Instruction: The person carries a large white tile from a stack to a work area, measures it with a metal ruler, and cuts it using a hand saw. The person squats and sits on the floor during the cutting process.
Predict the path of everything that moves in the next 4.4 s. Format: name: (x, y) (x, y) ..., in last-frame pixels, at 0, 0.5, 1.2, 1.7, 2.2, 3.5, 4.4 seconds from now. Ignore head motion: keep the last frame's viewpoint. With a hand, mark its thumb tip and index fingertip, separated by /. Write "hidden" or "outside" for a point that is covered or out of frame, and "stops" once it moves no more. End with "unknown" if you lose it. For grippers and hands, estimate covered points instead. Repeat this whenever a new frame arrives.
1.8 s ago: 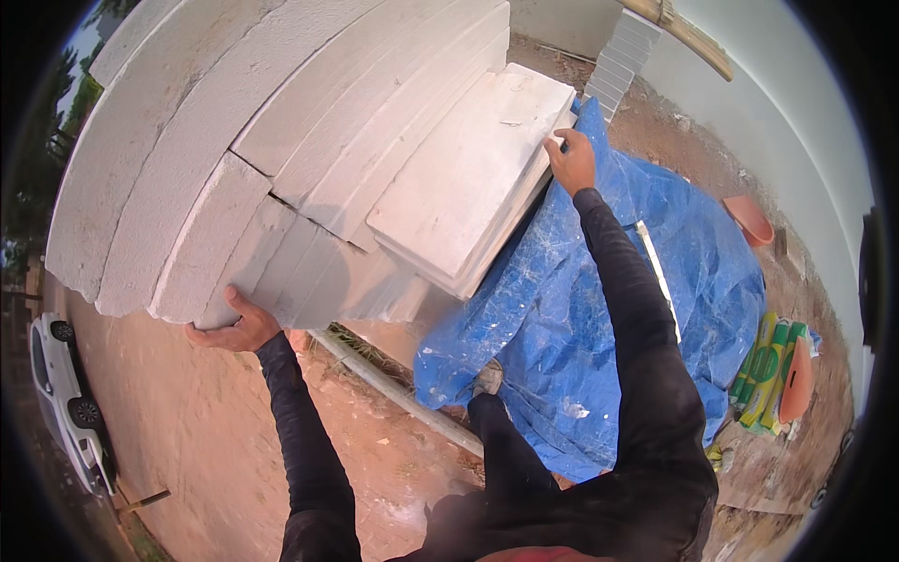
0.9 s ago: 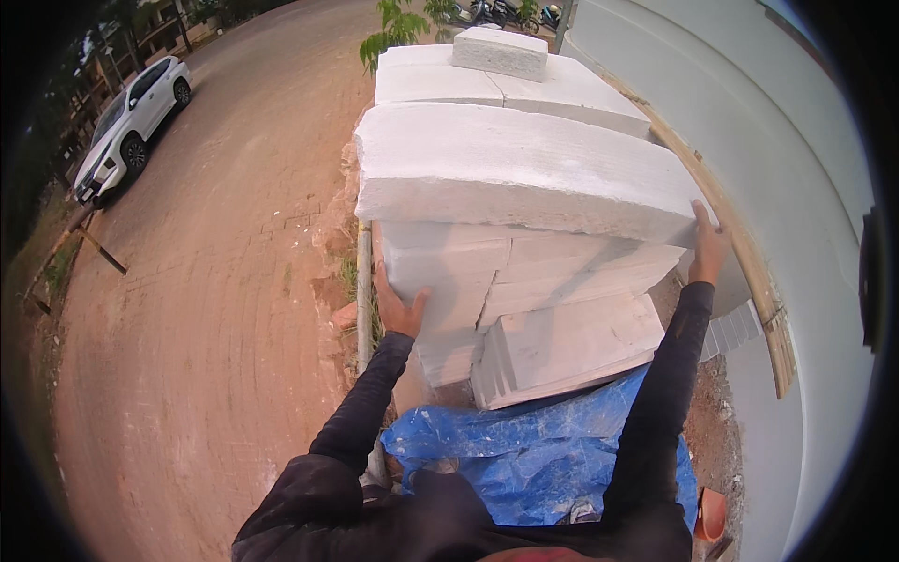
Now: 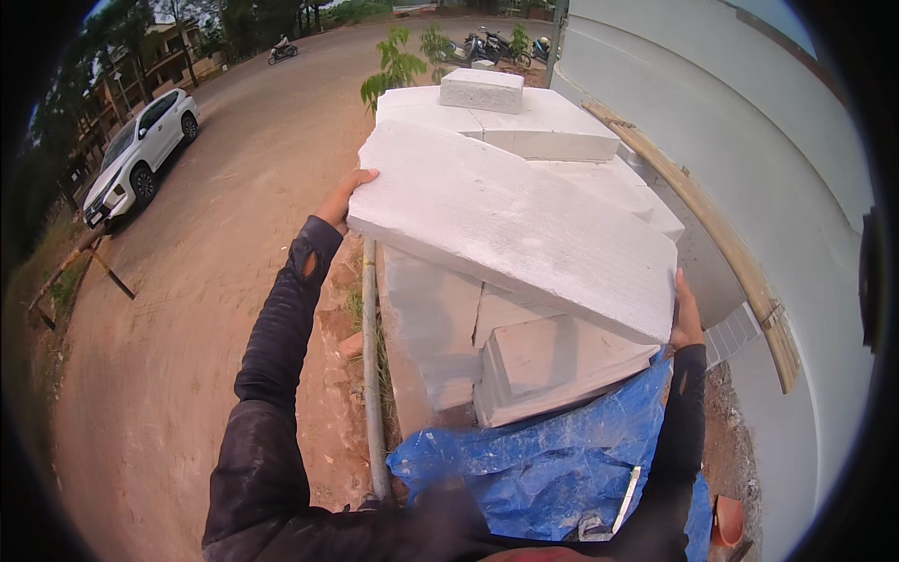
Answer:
large white rectangular block: (514, 229) (459, 389) (313, 547) outside outside hidden hidden
left hand: (372, 175)/(376, 172) (334, 315)/(349, 285) (319, 451)/(340, 460) outside unknown
right hand: (675, 273)/(653, 272) (608, 493)/(596, 464) outside outside unknown

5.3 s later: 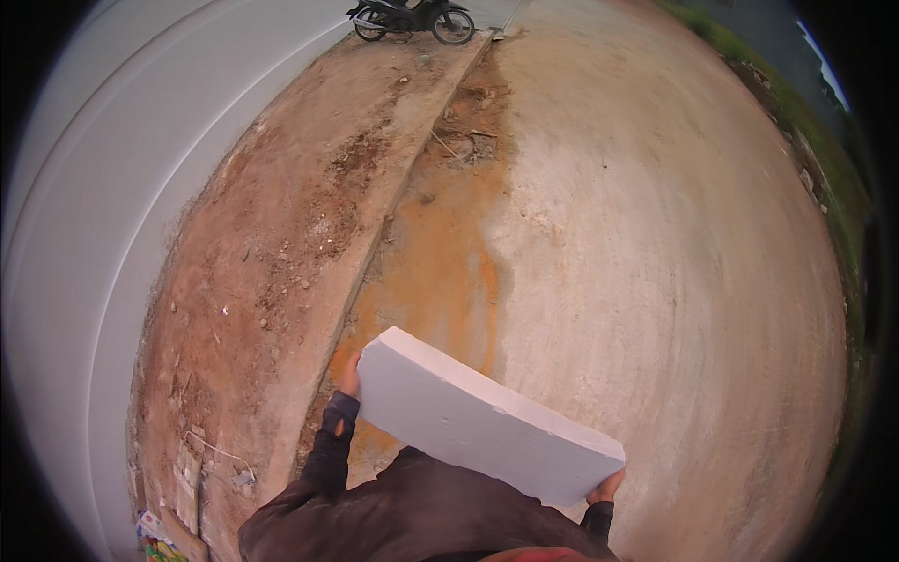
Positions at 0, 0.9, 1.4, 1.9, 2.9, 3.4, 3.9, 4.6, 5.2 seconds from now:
large white rectangular block: (485, 419) (553, 125) (555, 74) (553, 40) (537, 7) outside outside outside outside
left hand: (355, 353)/(371, 351) (480, 93)/(489, 97) (493, 58)/(499, 61) (502, 31)/(507, 33) (501, 3)/(505, 5) outside outside outside outside
right hand: (621, 459)/(606, 448) (641, 161)/(630, 162) (620, 91)/(613, 94) (605, 50)/(600, 53) (574, 10)/(570, 13) (559, 1)/(556, 4) outside outside outside

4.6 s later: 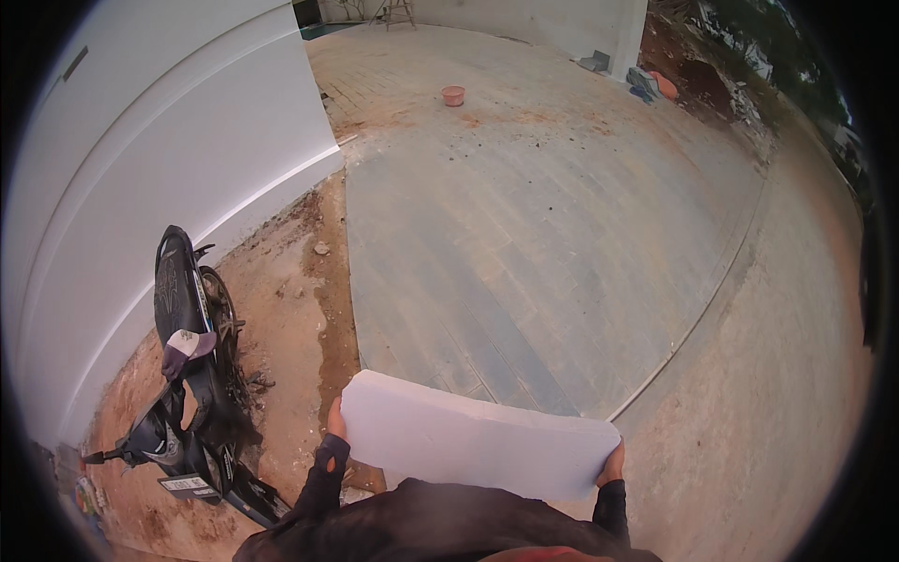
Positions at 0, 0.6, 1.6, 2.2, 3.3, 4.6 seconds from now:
large white rectangular block: (478, 440) (456, 228) (414, 90) (385, 59) (317, 56) (217, 102)
left hand: (339, 395)/(355, 393) (340, 239)/(353, 237) (345, 100)/(352, 103) (334, 69)/(339, 70) (288, 71)/(290, 72) (198, 110)/(199, 115)
right hand: (618, 434)/(599, 429) (569, 204)/(557, 212) (475, 75)/(469, 83) (438, 43)/(434, 50) (343, 36)/(342, 42) (225, 94)/(225, 99)

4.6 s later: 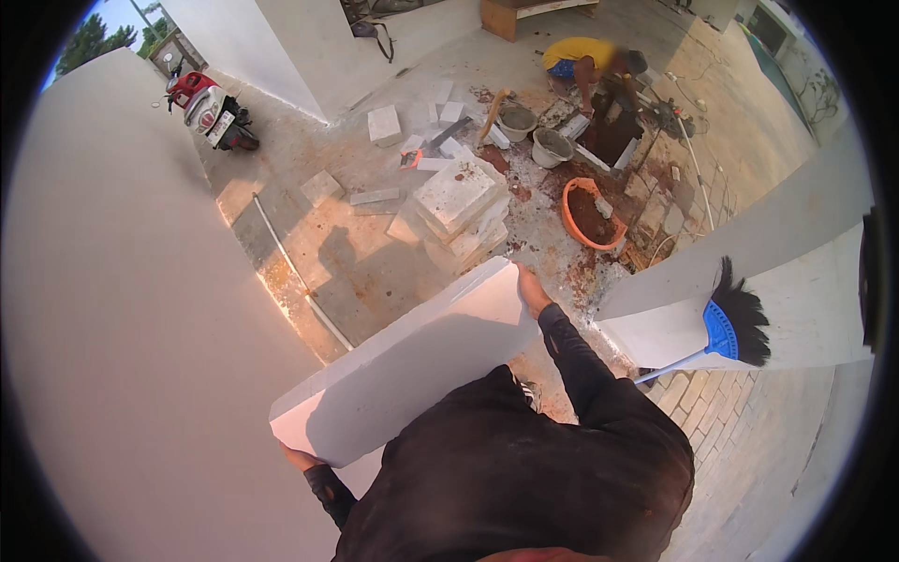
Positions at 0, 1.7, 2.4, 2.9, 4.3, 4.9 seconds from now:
large white rectangular block: (407, 362) (246, 74) (333, 45) (352, 80) (367, 98) (374, 86)
left hand: (282, 430)/(290, 415) (218, 136)/(228, 135) (287, 73)/(294, 79) (328, 91)/(331, 96) (343, 107)/(344, 118) (378, 90)/(373, 98)
right hand: (520, 261)/(507, 265) (355, 76)/(362, 90) (409, 98)/(414, 109) (402, 139)/(400, 152) (422, 137)/(421, 152) (392, 139)/(394, 150)

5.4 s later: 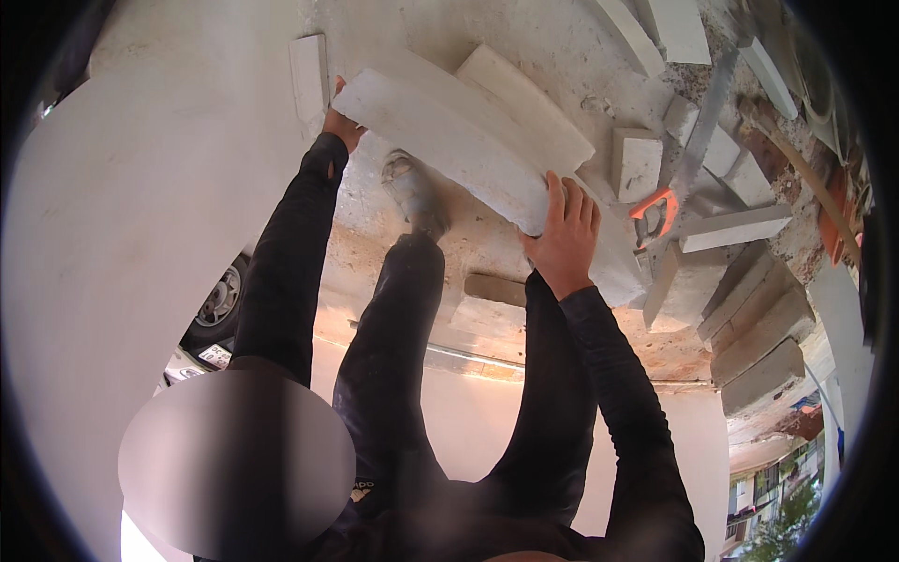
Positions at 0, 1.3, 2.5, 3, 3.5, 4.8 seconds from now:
large white rectangular block: (471, 140) (516, 140) (553, 126) (541, 145) stops
left hand: (347, 66)/(365, 63) (503, 161)/(468, 166) (560, 122)/(518, 61) (355, 242)/(349, 201) (248, 175)/(269, 154) unknown
right hand: (527, 228)/(554, 175) (557, 172)/(580, 165) (609, 281)/(612, 275) (500, 365)/(520, 356) (512, 273)/(540, 249) unknown

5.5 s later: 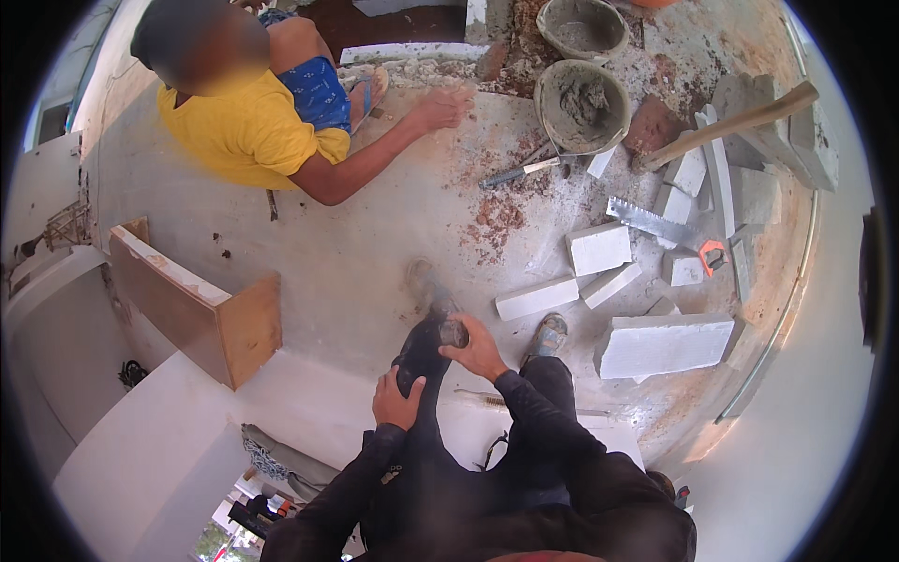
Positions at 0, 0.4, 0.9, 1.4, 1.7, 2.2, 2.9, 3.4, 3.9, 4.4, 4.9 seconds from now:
metal tape measure: (452, 333) (555, 482) (562, 538) (644, 539) (656, 541) (689, 523) (738, 482) (728, 498) (719, 487) (645, 440) (602, 410)
left hand: (418, 382)/(394, 371) (567, 466)/(562, 447) (567, 540)/(573, 509) (638, 546)/(651, 513) (648, 546)/(671, 514) (691, 539)/(699, 506) (742, 487)/(740, 476) (734, 497)/(732, 488) (721, 475)/(716, 472) (641, 427)/(639, 426) (600, 399)/(595, 399)
right hand: (444, 350)/(453, 318) (560, 505)/(561, 471) (571, 541)/(574, 525) (732, 522)/(738, 517) (778, 513)/(785, 505) (808, 489)/(816, 475) (834, 412)/(833, 401) (842, 415)/(842, 404) (816, 376)/(815, 367) (665, 332)/(660, 328) (617, 332)/(611, 328)

